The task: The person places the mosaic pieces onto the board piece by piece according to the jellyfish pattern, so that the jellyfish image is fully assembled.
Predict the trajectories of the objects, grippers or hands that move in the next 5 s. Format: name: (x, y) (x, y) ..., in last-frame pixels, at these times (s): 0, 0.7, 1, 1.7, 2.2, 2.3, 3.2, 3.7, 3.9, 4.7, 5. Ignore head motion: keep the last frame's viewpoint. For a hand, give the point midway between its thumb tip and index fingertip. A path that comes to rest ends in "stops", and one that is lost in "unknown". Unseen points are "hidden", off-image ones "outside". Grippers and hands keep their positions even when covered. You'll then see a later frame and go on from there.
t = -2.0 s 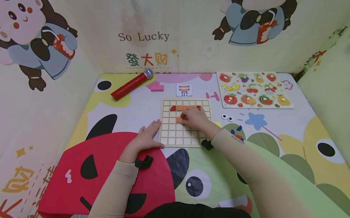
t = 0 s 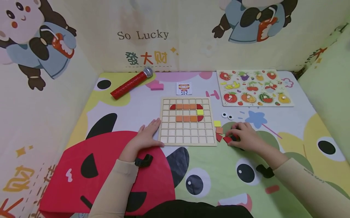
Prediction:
red quarter-circle tile: (227, 140) (226, 138) (227, 135) (229, 131) (227, 129) (224, 126) (198, 124) (195, 124) (195, 123) (183, 117) (179, 115)
right hand: (228, 142) (227, 139) (229, 136) (230, 133) (226, 129) (222, 127) (194, 125) (191, 125) (191, 124) (179, 118) (176, 116)

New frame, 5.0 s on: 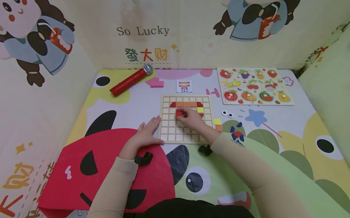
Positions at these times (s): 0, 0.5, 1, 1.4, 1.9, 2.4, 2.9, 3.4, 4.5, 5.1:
right hand: (176, 114) (173, 113) (173, 115) (170, 114) (171, 116) (171, 116) (172, 116) (176, 112) (240, 110) (222, 121)

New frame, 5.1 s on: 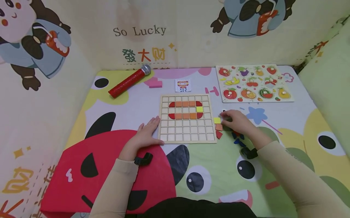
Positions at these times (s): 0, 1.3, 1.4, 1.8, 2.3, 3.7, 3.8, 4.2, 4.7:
yellow square tile: (217, 121) (218, 118) (217, 116) (192, 110) (175, 105) (171, 110) stops
right hand: (221, 120) (222, 118) (220, 117) (195, 110) (178, 106) (174, 109) (173, 110) (174, 113) (170, 114)

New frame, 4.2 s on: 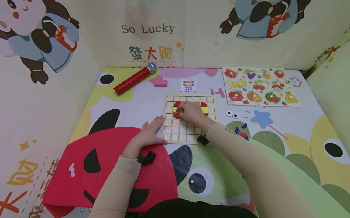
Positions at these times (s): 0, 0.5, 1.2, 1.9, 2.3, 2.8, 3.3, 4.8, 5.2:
round eye tile: (236, 116) (236, 116) (236, 116) (236, 116) (236, 116) (236, 115) (230, 110) (198, 109) (197, 110)
right hand: (179, 112) (175, 114) (197, 101) (236, 111) (238, 115) (238, 116) (231, 112) (199, 111) (199, 111)

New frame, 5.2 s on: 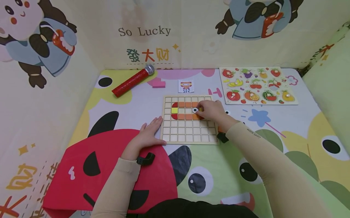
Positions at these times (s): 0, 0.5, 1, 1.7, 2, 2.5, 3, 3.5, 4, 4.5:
round eye tile: (227, 113) (227, 113) (227, 113) (225, 110) (205, 107) (184, 107) (181, 109) stops
right hand: (197, 111) (211, 103) (228, 111) (224, 111) (203, 108) (182, 108) (180, 110) (181, 111) (188, 103) (228, 96)

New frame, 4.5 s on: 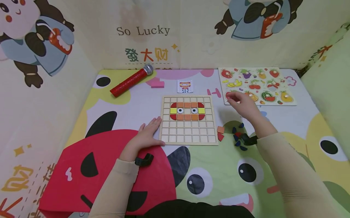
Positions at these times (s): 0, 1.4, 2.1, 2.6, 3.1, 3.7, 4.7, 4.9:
orange square tile: (221, 130) (221, 130) (221, 129) (203, 123) (188, 123) stops
right hand: (227, 97) (226, 130) (224, 130) (206, 125) (190, 124) (190, 126) (201, 121) (216, 117)

